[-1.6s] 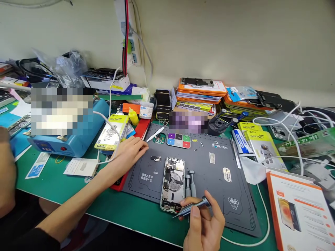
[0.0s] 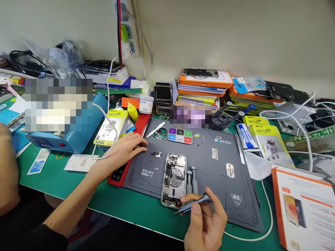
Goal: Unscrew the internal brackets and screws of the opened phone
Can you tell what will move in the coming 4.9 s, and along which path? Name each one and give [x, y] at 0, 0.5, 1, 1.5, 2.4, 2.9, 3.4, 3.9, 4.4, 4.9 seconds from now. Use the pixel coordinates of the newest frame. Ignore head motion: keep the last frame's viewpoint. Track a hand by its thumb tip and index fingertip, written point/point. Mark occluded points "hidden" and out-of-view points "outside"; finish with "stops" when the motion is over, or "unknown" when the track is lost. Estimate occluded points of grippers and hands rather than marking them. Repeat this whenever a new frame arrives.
dark-capped precision screwdriver: [193, 204] [192, 205] [193, 205] [194, 204] [207, 212] [175, 200] [174, 196] stops
left hand: [147, 144]/[146, 145] [148, 139]/[147, 141] [148, 140]/[148, 141] [148, 139]/[149, 140] [162, 205]/[158, 206] [158, 206]/[164, 198] [158, 204]/[165, 195] [158, 205]/[165, 195] stops
right hand: [198, 202]/[203, 189] [197, 202]/[201, 189] [197, 202]/[202, 188] [198, 202]/[202, 188] [199, 206]/[197, 196] [171, 193]/[168, 188] [171, 188]/[169, 190] stops

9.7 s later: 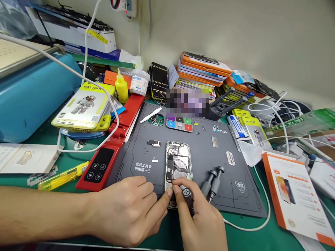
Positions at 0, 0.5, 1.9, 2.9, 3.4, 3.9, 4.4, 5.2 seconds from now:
dark-capped precision screwdriver: [187, 196] [187, 196] [186, 208] [174, 188] [162, 166] [223, 171] [198, 194] [188, 188]
left hand: [162, 208]/[172, 192] [162, 210]/[171, 194] [163, 246]/[170, 222] [161, 248]/[155, 226] [161, 237]/[154, 224] [171, 215]/[153, 214] [168, 205]/[151, 207] [163, 211]/[153, 207]
right hand: [178, 185]/[172, 183] [178, 184]/[172, 186] [174, 193]/[173, 185] [162, 180]/[160, 182] [153, 162]/[152, 153] [218, 168]/[237, 150] [183, 191]/[215, 183] [174, 191]/[197, 177]

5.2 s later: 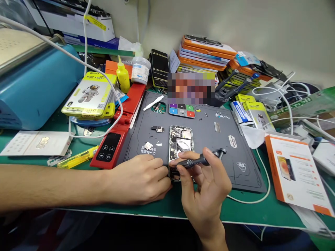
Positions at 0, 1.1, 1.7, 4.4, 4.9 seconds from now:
dark-capped precision screwdriver: [193, 162] [186, 172] [183, 169] hidden [191, 169]
left hand: [170, 187]/[161, 184] [170, 187]/[161, 188] [168, 186]/[163, 184] [173, 184]/[161, 176] [175, 178]/[163, 177]
right hand: [179, 168]/[201, 150] [180, 175]/[184, 161] [180, 173]/[191, 159] unknown

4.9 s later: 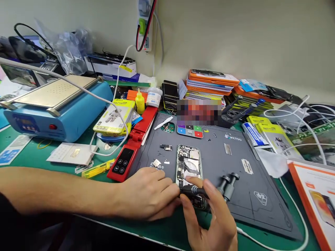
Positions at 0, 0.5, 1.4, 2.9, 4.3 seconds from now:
dark-capped precision screwdriver: [195, 190] [208, 201] [208, 197] [202, 196] [221, 213]
left hand: [180, 199]/[169, 197] [180, 195]/[173, 194] [174, 204]/[173, 203] [174, 213]/[169, 213] [180, 202]/[180, 202]
right hand: [187, 195]/[205, 181] [198, 203]/[226, 193] [201, 200]/[221, 187] [199, 207]/[214, 191] [213, 208]/[251, 208]

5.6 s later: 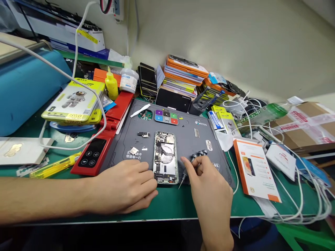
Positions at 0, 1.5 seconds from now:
right hand: [184, 157]/[192, 169] [188, 177]/[192, 167]

